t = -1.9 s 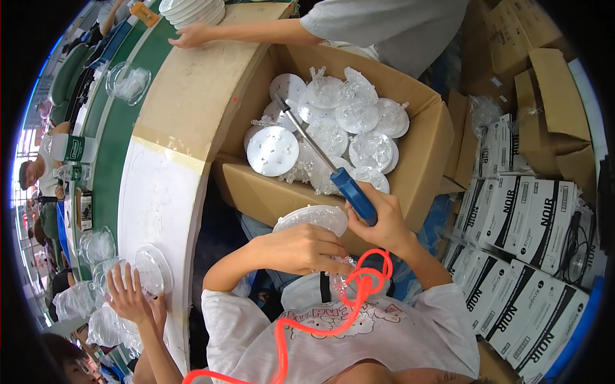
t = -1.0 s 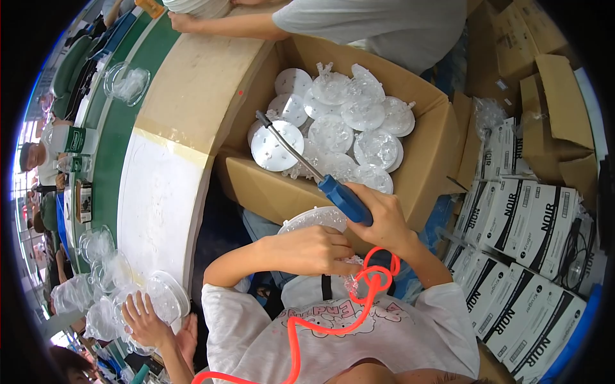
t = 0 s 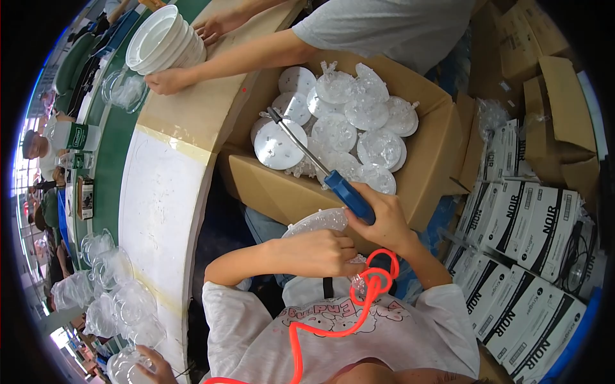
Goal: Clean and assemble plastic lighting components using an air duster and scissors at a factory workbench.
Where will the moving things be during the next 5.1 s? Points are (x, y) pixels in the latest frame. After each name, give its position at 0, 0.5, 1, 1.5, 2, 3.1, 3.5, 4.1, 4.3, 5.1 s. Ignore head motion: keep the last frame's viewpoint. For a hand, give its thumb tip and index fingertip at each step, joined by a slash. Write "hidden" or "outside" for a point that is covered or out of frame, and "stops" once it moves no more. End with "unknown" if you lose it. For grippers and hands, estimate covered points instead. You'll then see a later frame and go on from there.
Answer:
blue air duster gun with red hose: (344, 191) (341, 196) (336, 213) (358, 199) (357, 200) (349, 201) (345, 201) (336, 204) (340, 204) (337, 197)
round clear crystal lamp component: (317, 228) (315, 228) (314, 232) (315, 233) (311, 234) (309, 235) stops
left hand: (343, 268)/(357, 261) (340, 269)/(355, 262) (332, 276)/(352, 270) (332, 282)/(356, 275) (329, 280)/(351, 273) (335, 268)/(341, 258) (337, 269)/(340, 260) (336, 270)/(338, 261) (334, 268)/(345, 258) unknown
right hand: (349, 210)/(349, 184) (348, 221)/(345, 185) (345, 222)/(340, 199) (348, 220)/(345, 200) (346, 222)/(343, 199) (342, 216)/(346, 194) (340, 212)/(345, 191) (337, 217)/(340, 191) (337, 216)/(340, 193) (336, 210)/(340, 189)

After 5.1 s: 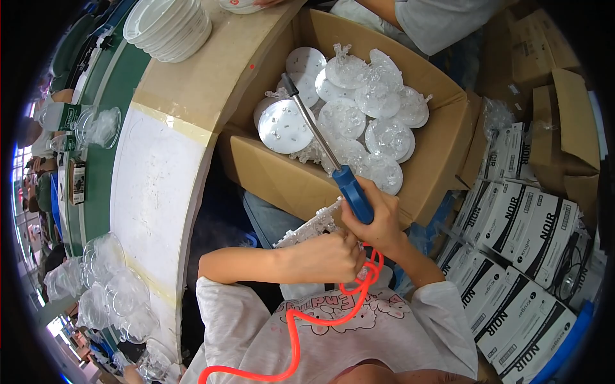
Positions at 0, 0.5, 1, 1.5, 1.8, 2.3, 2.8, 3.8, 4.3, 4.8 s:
blue air duster gun with red hose: (350, 187) (381, 179) (359, 182) (361, 196) (386, 193) (373, 203) (371, 221) (353, 167) (333, 196) (344, 190)
round clear crystal lamp component: (313, 228) (321, 228) (325, 231) (325, 238) (327, 234) (294, 169) (296, 172) (317, 252) (311, 253) (306, 257)
right hand: (347, 201)/(354, 179) (358, 205)/(357, 185) (354, 207)/(355, 184) (359, 212)/(362, 195) (367, 216)/(370, 193) (381, 229)/(377, 215) (384, 249)/(381, 229) (347, 210)/(340, 187) (339, 221)/(334, 199) (344, 216)/(341, 197)

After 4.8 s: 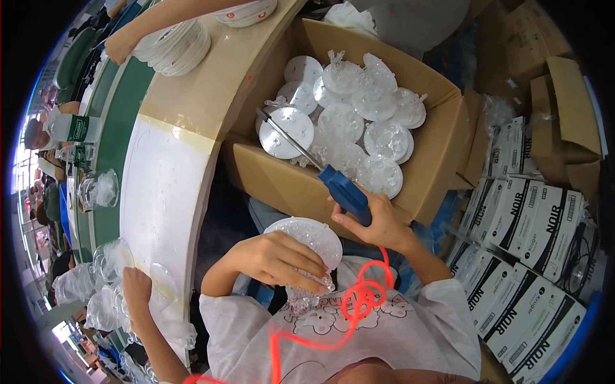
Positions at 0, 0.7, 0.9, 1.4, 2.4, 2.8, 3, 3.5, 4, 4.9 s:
blue air duster gun with red hose: (341, 190) (321, 233) (324, 230) (318, 242) (328, 240) (313, 245) (320, 241) (345, 223) (327, 236) (329, 225)
round clear crystal lamp component: (304, 253) (289, 275) (285, 274) (283, 274) (286, 274) (291, 276) (295, 263) (296, 257) (289, 260) (297, 252)
left hand: (301, 283)/(318, 287) (273, 272)/(285, 260) (259, 249)/(274, 243) (149, 262)/(149, 268) (203, 239)/(206, 235) (224, 245)/(234, 241) (275, 226)/(295, 214) (280, 224)/(293, 211) (275, 221)/(288, 209) (289, 218)/(301, 204)
right hand: (342, 215)/(339, 197) (335, 247)/(316, 220) (335, 251)/(315, 225) (335, 257)/(314, 233) (338, 252)/(320, 227) (340, 249)/(315, 228) (343, 249)/(319, 226) (351, 239)/(333, 211) (349, 242)/(322, 217) (342, 240)/(323, 219)

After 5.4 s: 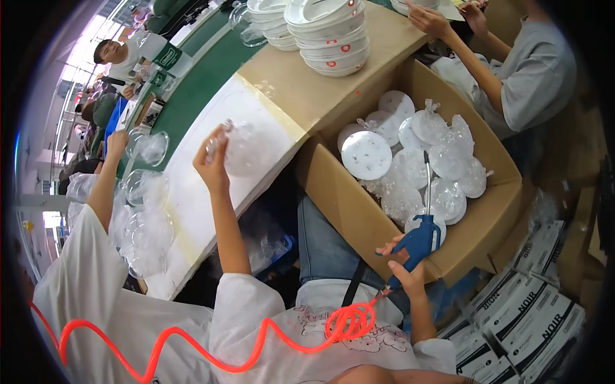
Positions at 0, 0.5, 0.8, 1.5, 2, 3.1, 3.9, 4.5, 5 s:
blue air duster gun with red hose: (419, 241) (430, 242) (436, 246) (434, 248) (434, 245) (401, 235) (395, 243) (422, 252) (430, 243)
round clear crystal lamp component: (242, 149) (223, 140) stops
round clear crystal lamp component: (366, 156) (366, 156) (366, 156) (361, 153) (365, 151) (378, 137) (375, 136) (372, 126) (374, 126)
left hand: (224, 138)/(222, 129) (200, 141)/(183, 140) (345, 158)/(336, 136) (367, 183)/(374, 138) (368, 180)/(382, 135) (351, 130)/(376, 117) (348, 127)/(377, 116) (346, 109)/(375, 103) unknown
right hand: (392, 264)/(396, 240) (408, 263)/(412, 242) (418, 264)/(421, 250) (415, 269)/(419, 253) (416, 265)/(417, 250) (397, 264)/(399, 247) (390, 265)/(394, 255) (418, 275)/(420, 263) (431, 267)/(433, 253)

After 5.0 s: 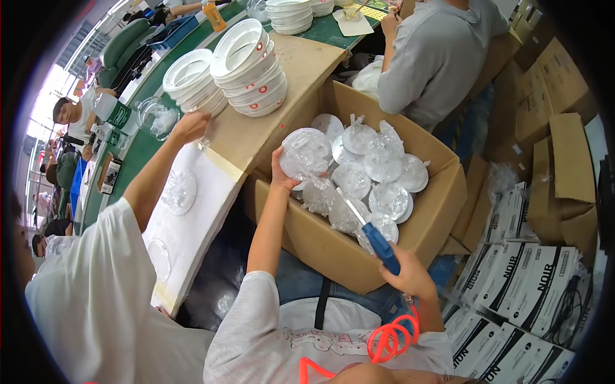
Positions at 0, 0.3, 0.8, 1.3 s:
blue air duster gun with red hose: (378, 243) (387, 235) (374, 223) (371, 230)
right hand: (384, 264)/(383, 251) (383, 265)/(382, 252) (378, 252)/(375, 238) (381, 255)/(376, 246)

